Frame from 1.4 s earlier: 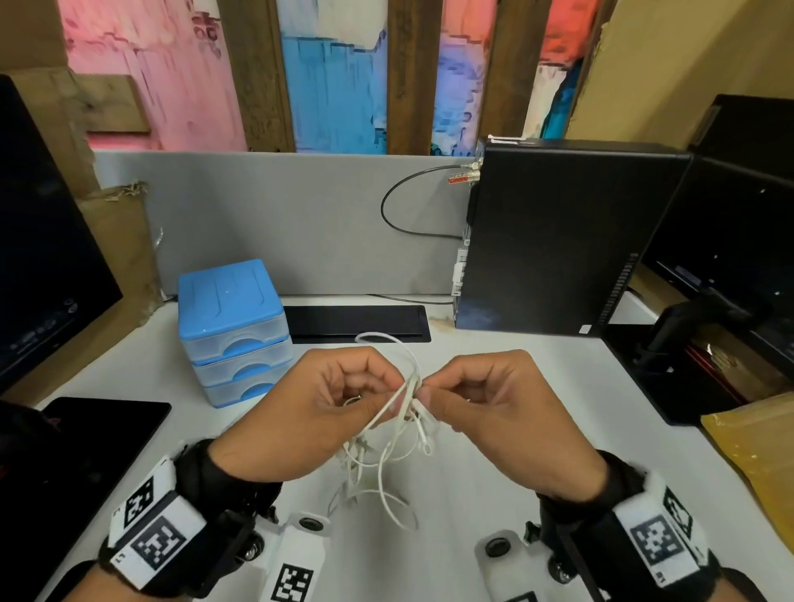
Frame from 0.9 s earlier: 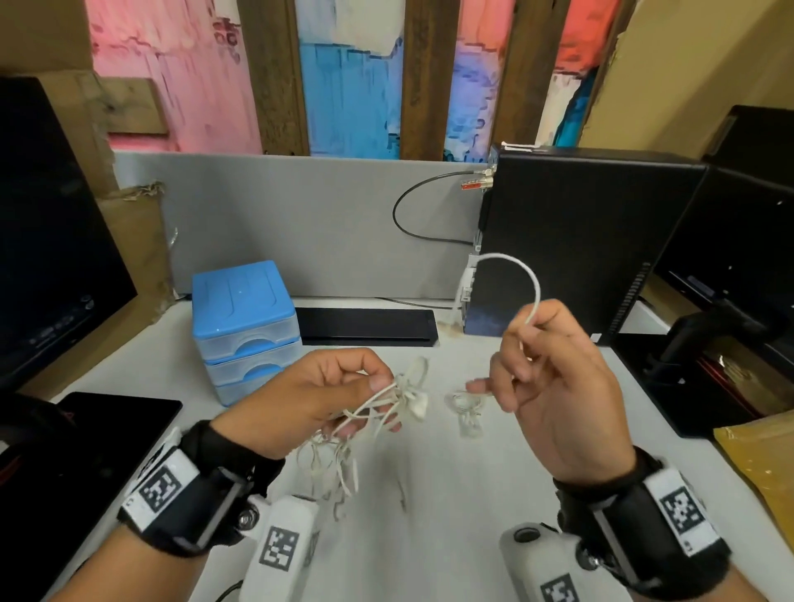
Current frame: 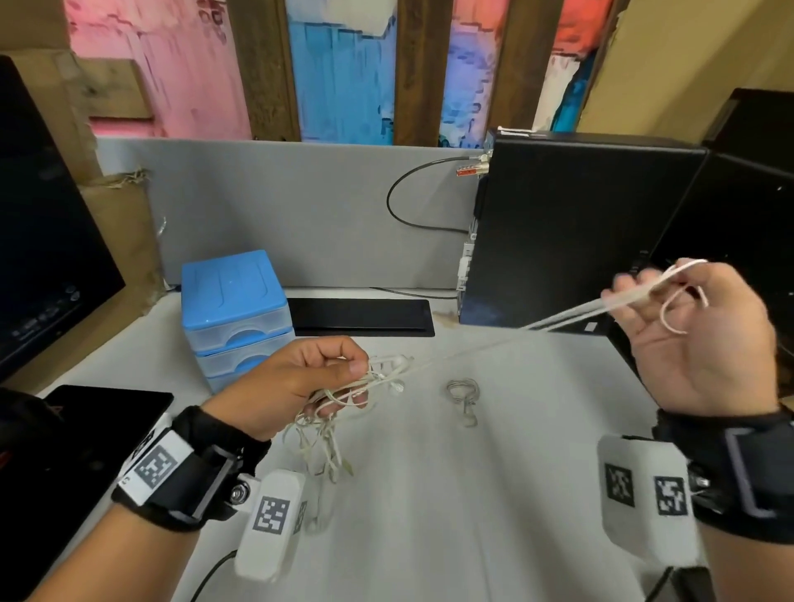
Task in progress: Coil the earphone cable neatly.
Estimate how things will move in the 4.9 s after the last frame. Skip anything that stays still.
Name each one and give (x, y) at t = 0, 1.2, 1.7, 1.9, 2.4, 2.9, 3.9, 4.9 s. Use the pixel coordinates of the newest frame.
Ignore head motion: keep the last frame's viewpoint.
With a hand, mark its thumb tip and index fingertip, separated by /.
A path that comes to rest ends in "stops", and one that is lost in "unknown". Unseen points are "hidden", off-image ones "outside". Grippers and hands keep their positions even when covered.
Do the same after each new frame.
tangled white earphones: (341, 403) (382, 387) (354, 391) (358, 388) (394, 404) (427, 391) (417, 403) (378, 384)
left hand: (367, 367)/(361, 378) (381, 348)/(388, 351) (365, 327)/(365, 326) (364, 322)/(363, 325) (392, 359)/(413, 335) (404, 411)/(410, 391) (410, 385)/(417, 387) (369, 353)/(375, 353)
right hand: (681, 266)/(686, 273) (486, 318)/(481, 348) (388, 489)/(405, 416) (384, 497)/(398, 347) (420, 366)/(413, 362) (466, 335)/(473, 339) (440, 363)/(435, 361) (424, 370)/(426, 393)

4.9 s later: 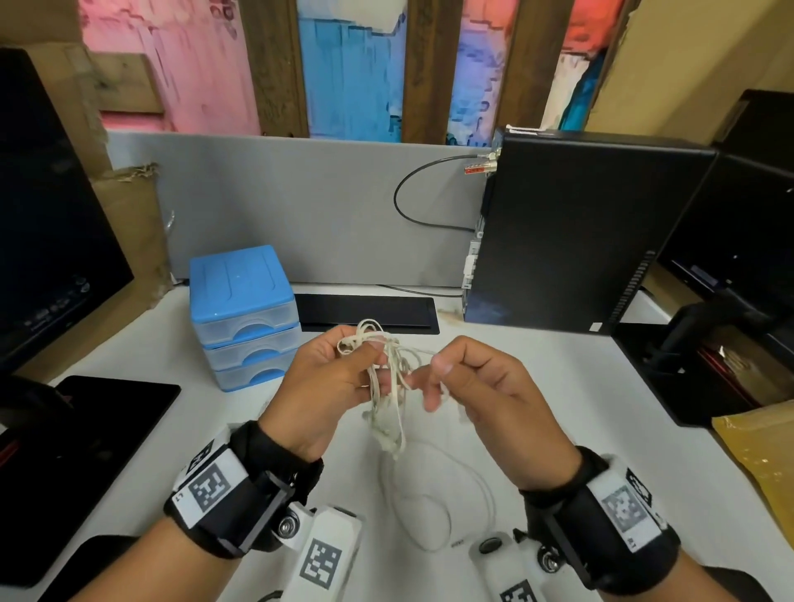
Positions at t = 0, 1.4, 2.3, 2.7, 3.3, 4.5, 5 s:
tangled white earphones: (387, 379) (366, 322) (327, 310) (402, 361) (334, 314) (257, 275) (253, 306)
left hand: (377, 348)/(384, 348) (340, 315)/(327, 323) (283, 292)/(273, 291) (376, 356)/(358, 349) (303, 326)/(275, 324) (223, 254)/(230, 251) (218, 254)/(225, 260)
right hand: (434, 365)/(435, 388) (550, 276)/(543, 292) (490, 351)/(493, 358) (459, 275)/(462, 291) (521, 274)/(518, 279) (688, 176)/(640, 215) (559, 229)/(542, 300)

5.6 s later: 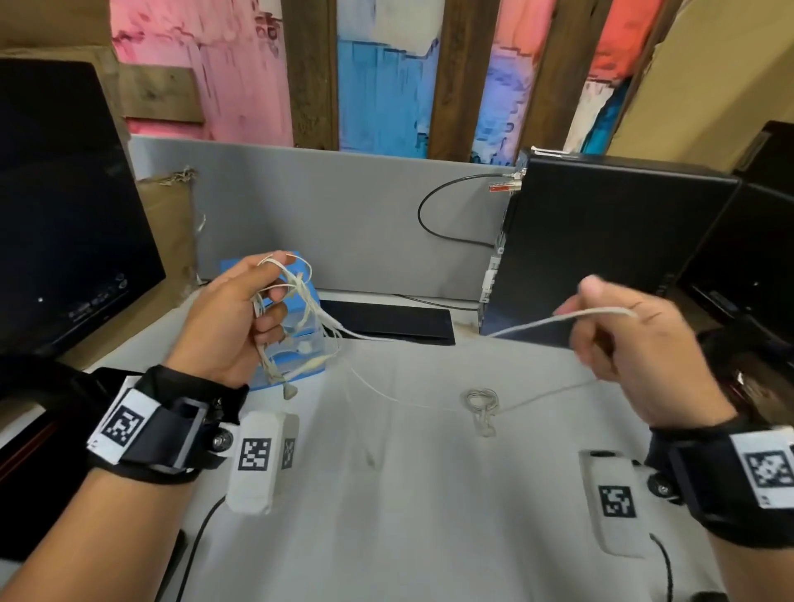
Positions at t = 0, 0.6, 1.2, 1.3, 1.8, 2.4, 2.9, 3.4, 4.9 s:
tangled white earphones: (304, 313) (314, 302) (316, 309) (317, 308) (274, 287) (286, 292) (355, 331) (361, 339) (395, 371)
left hand: (278, 263)/(294, 258) (274, 247)/(293, 256) (288, 250)/(310, 259) (292, 251)/(313, 258) (217, 215)/(243, 221) (261, 233)/(279, 228) (361, 291)/(375, 276) (355, 288)/(373, 275) (403, 364)/(415, 350)
right hand: (579, 298)/(563, 326) (401, 372)/(391, 373) (325, 464)/(298, 419) (314, 470)/(289, 430) (333, 407)/(335, 413) (369, 413)/(366, 397) (352, 370)/(380, 361) (376, 349)/(373, 349) (474, 378)/(469, 386)

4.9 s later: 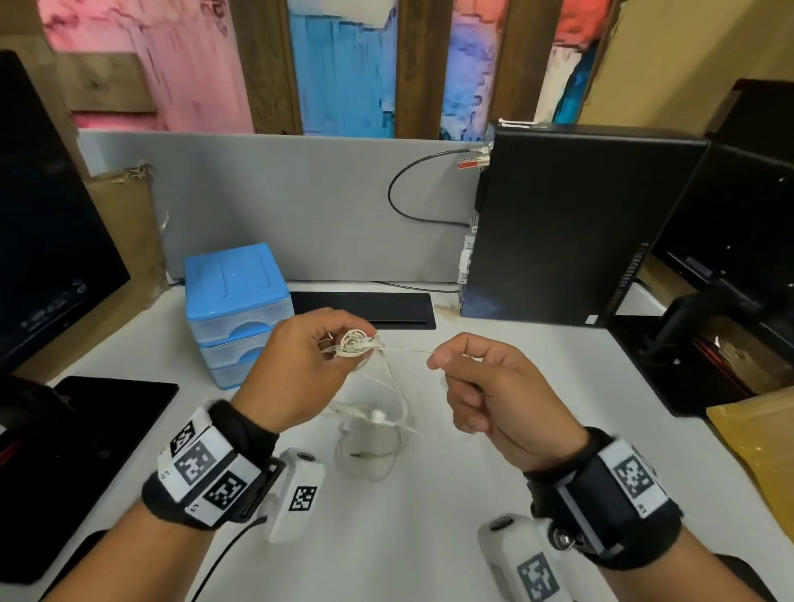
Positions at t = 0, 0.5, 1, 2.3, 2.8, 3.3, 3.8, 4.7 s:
tangled white earphones: (362, 360) (348, 354) (342, 350) (349, 351) (356, 344) (373, 357) (364, 356) (377, 363)
left hand: (372, 352)/(381, 336) (351, 330)/(360, 324) (336, 317)/(341, 315) (342, 322)/(344, 332) (329, 305)/(332, 310) (358, 315)/(372, 320) (346, 301)/(358, 321) (387, 341)/(395, 352)
right hand: (443, 361)/(437, 370) (435, 413)/(448, 415) (475, 333)/(468, 334) (478, 313)/(477, 334) (457, 340)/(446, 358) (417, 373)/(412, 399) (432, 349)/(391, 366) (397, 380)/(385, 379)

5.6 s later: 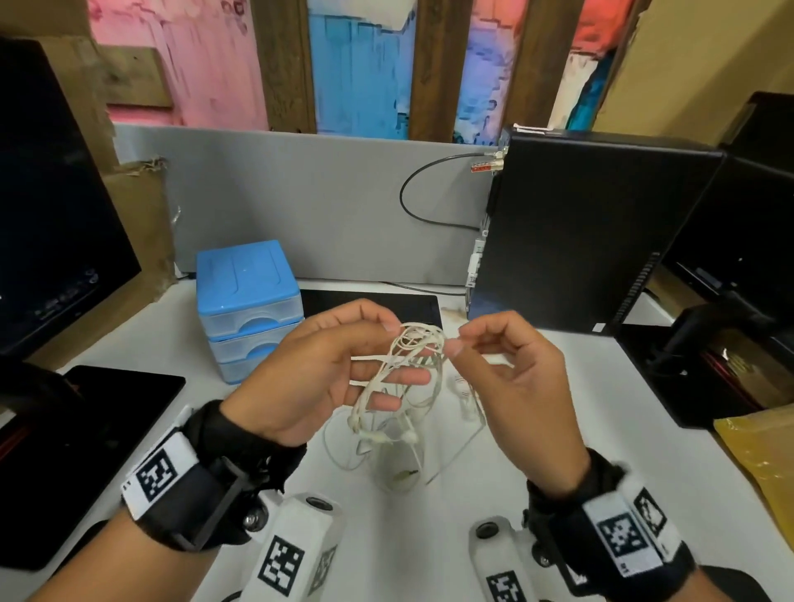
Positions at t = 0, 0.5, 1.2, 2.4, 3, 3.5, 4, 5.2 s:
tangled white earphones: (403, 379) (412, 392) (438, 397) (421, 395) (414, 393) (419, 395) (413, 399) (404, 395)
left hand: (398, 334)/(401, 331) (421, 340)/(424, 345) (447, 394)/(447, 358) (429, 354)/(434, 329) (422, 353)/(432, 336) (437, 364)/(434, 329) (446, 393)/(446, 328) (404, 333)/(405, 337)
right hand: (446, 345)/(460, 344) (417, 362)/(419, 366) (463, 349)/(463, 364) (449, 360)/(445, 370) (449, 354)/(444, 362) (441, 369)/(449, 390) (430, 372)/(441, 366) (429, 394)/(439, 391)

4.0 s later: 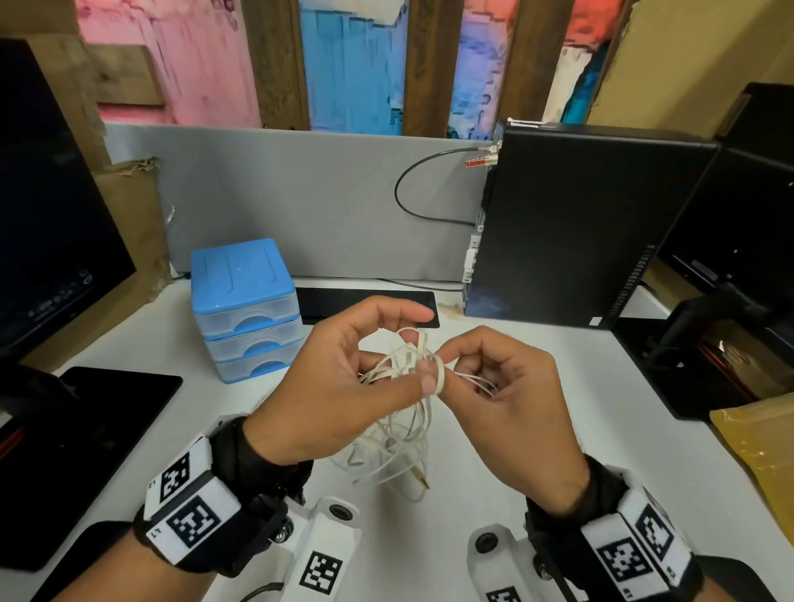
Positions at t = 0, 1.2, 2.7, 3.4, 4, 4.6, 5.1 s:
tangled white earphones: (407, 395) (398, 391) (410, 406) (416, 394) (418, 394) (428, 383) (431, 401)
left hand: (440, 388)/(439, 323) (398, 329)/(398, 332) (412, 367)/(423, 374) (421, 357)/(427, 363) (443, 386)/(440, 381) (449, 403)/(441, 400) (439, 403)/(450, 385)
right hand: (424, 367)/(435, 361) (423, 389)/(434, 386) (434, 418)/(435, 416) (474, 350)/(470, 346) (499, 327)/(493, 319) (467, 345)/(462, 341) (448, 377)/(438, 370)

